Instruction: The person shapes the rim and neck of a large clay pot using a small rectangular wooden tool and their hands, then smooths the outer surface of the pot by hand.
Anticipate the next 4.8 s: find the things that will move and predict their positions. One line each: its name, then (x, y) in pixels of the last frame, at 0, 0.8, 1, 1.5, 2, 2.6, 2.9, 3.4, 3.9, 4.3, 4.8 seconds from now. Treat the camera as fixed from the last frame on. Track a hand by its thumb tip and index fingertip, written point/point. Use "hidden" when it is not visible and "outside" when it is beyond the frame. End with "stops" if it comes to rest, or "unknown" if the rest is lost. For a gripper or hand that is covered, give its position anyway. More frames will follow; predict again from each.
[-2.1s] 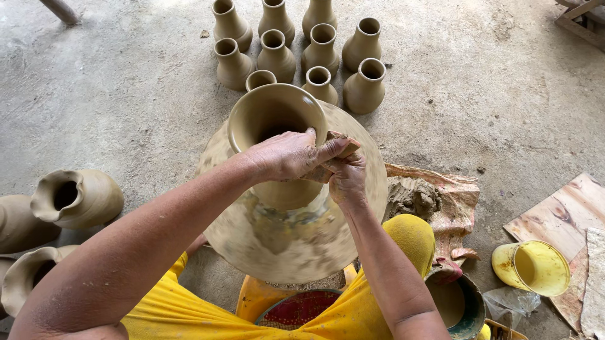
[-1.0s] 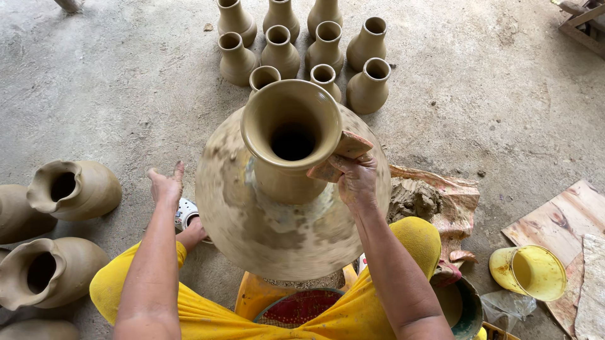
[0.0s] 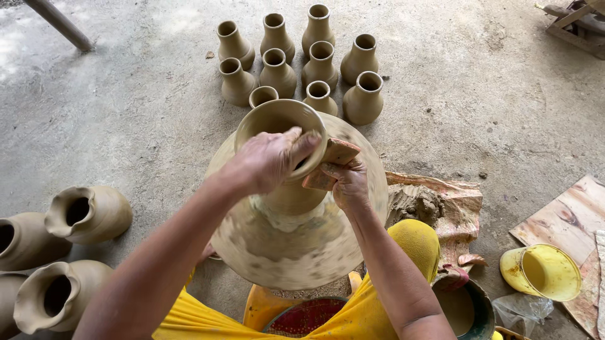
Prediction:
small rectangular wooden tool: (336, 158) (344, 155) (344, 155) (343, 154) (345, 153) (343, 154) (345, 159) (480, 279) hidden hidden hidden
large clay pot with flared rim: (284, 156) (283, 152) (284, 151) (285, 153) (286, 150) (285, 152) (289, 150) (301, 145) (301, 145) (308, 149) (319, 139)
left hand: (316, 138)/(297, 140) (342, 153)/(314, 156) (341, 156)/(313, 150) (341, 158)/(316, 149) (342, 158)/(317, 148) (336, 157)/(311, 152) (327, 155)/(308, 128) (109, 198)/(110, 175) (200, 229)/(189, 208) (209, 232)/(189, 222) (206, 230)/(191, 220)
right hand: (324, 165)/(332, 147) (327, 161)/(334, 150) (327, 162)/(334, 150) (327, 160)/(335, 148) (328, 160)/(336, 146) (326, 161)/(333, 148) (333, 164)/(342, 149) (488, 285)/(501, 286) (490, 206)/(503, 207) (331, 135)/(341, 130) (332, 142)/(347, 135)

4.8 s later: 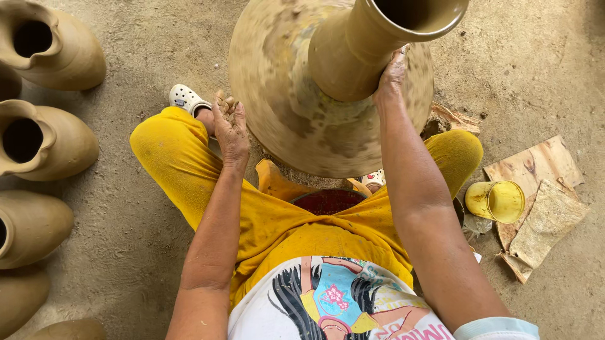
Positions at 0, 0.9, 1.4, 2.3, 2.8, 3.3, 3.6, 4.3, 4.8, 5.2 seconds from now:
large clay pot with flared rim: (364, 42) (336, 40) (340, 33) (345, 29) (339, 36) (337, 41) (345, 32) (358, 44) (360, 47) (366, 44)
round clay-stained pottery wheel: (331, 80) (331, 80) (331, 80) (331, 80) (331, 80) (331, 80) (331, 80) (331, 80) (331, 80) (337, 100)
left hand: (239, 105)/(220, 91) (232, 119)/(219, 107) (228, 116)/(217, 107) (219, 118)/(209, 110) (216, 111)/(204, 101) (210, 107)/(196, 97) (220, 125)/(206, 115) (230, 127)/(220, 117) (231, 124)/(222, 117) (258, 108)/(221, 114)
right hand: (388, 46)/(397, 44) (373, 72)/(388, 56) (384, 56)/(382, 50) (357, 77)/(379, 66) (338, 87)/(373, 76) (322, 95)/(360, 82) (346, 97)/(377, 82) (368, 95)/(391, 81) (393, 79)/(398, 58) (357, 92)/(390, 69)

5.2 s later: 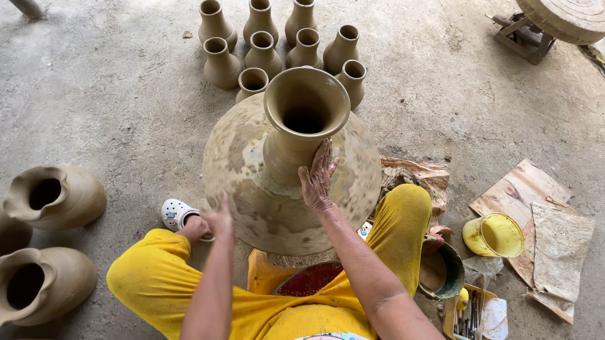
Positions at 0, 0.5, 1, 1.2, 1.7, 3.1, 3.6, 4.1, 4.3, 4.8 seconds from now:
large clay pot with flared rim: (302, 127) (302, 128) (303, 127) (301, 128) (302, 127) (300, 134) (285, 136) (291, 133) (291, 136) (301, 131)
round clay-stained pottery wheel: (292, 174) (292, 175) (292, 175) (292, 175) (292, 175) (292, 175) (281, 186) (295, 179) (292, 182) (296, 172)
left hand: (227, 195)/(196, 208) (203, 202)/(160, 204) (182, 192)/(129, 191) (188, 196)/(177, 189) (193, 195)/(188, 188) (196, 200)/(191, 193) (227, 205)/(197, 215) (209, 191)/(195, 173) (216, 188)/(203, 173) (222, 181)/(210, 167)
right hand: (301, 167)/(325, 142) (292, 170)/(323, 144) (289, 170)/(320, 146) (290, 171)/(320, 147) (288, 170)/(319, 147) (275, 190)/(285, 165) (305, 176)/(321, 150) (290, 194)/(302, 164) (307, 179)/(328, 154) (294, 195)/(319, 163)

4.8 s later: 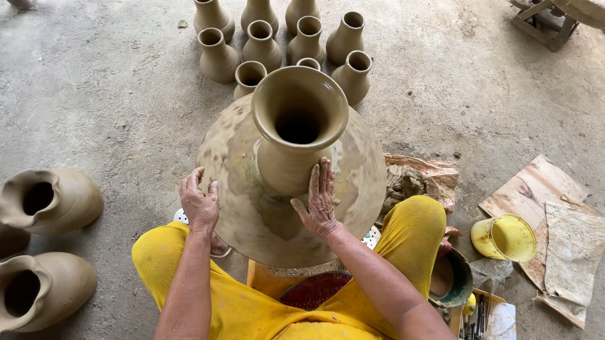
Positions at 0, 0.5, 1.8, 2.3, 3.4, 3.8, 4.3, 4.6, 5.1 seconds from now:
left hand: (216, 184)/(202, 169) (215, 183)/(199, 168) (217, 185)/(201, 171) (217, 184)/(202, 170) (218, 185)/(203, 171) (218, 185)/(203, 171) (217, 186)/(201, 172) (213, 187)/(186, 167) (216, 187)/(188, 167)
right hand: (292, 198)/(317, 165) (291, 193)/(309, 164) (290, 188)/(316, 149) (285, 197)/(296, 166) (289, 187)/(320, 150) (283, 194)/(300, 160) (308, 182)/(332, 150) (299, 187)/(327, 153) (298, 188)/(326, 156)

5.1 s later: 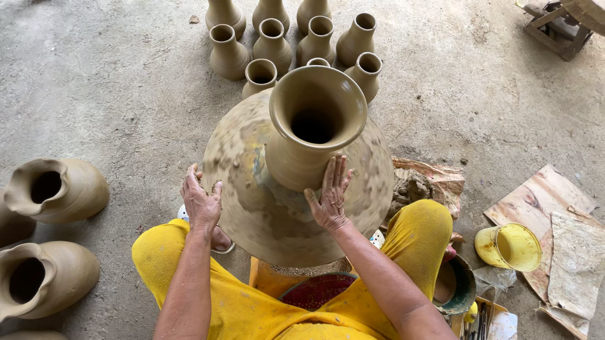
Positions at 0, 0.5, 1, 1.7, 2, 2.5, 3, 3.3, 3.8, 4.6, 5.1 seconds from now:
left hand: (221, 186)/(193, 164) (223, 186)/(196, 164) (224, 186)/(198, 165) (224, 185)/(198, 165) (225, 185)/(199, 164) (247, 223)/(244, 190) (327, 275)/(323, 254) (312, 272)/(308, 252) (224, 196)/(204, 175) (226, 198)/(204, 175) (247, 227)/(249, 196)
right hand: (303, 189)/(332, 158) (308, 185)/(333, 151) (300, 195)/(330, 165) (316, 178)/(342, 144) (306, 183)/(333, 147) (300, 186)/(329, 149) stops

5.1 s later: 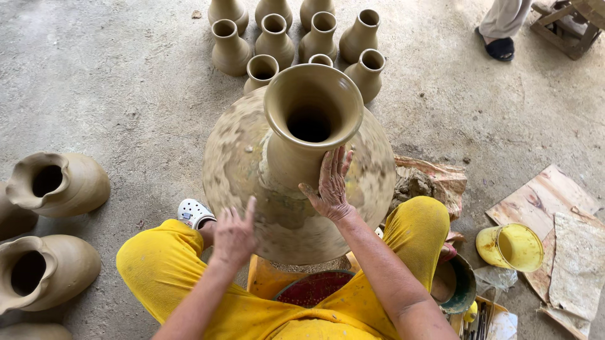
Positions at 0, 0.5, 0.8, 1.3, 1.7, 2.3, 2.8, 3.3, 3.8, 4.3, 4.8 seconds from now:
left hand: (246, 223)/(249, 193) (278, 220)/(276, 207) (215, 190)/(201, 165) (219, 192)/(202, 167) stops
right hand: (299, 184)/(331, 149) (301, 183)/(334, 148) (302, 182)/(335, 147) (300, 182)/(333, 146) (299, 182)/(333, 145) (301, 181)/(337, 145) (302, 181)/(339, 144) (299, 183)/(332, 148) (297, 189)/(328, 150) (345, 156)/(349, 147) (341, 160)/(347, 150)

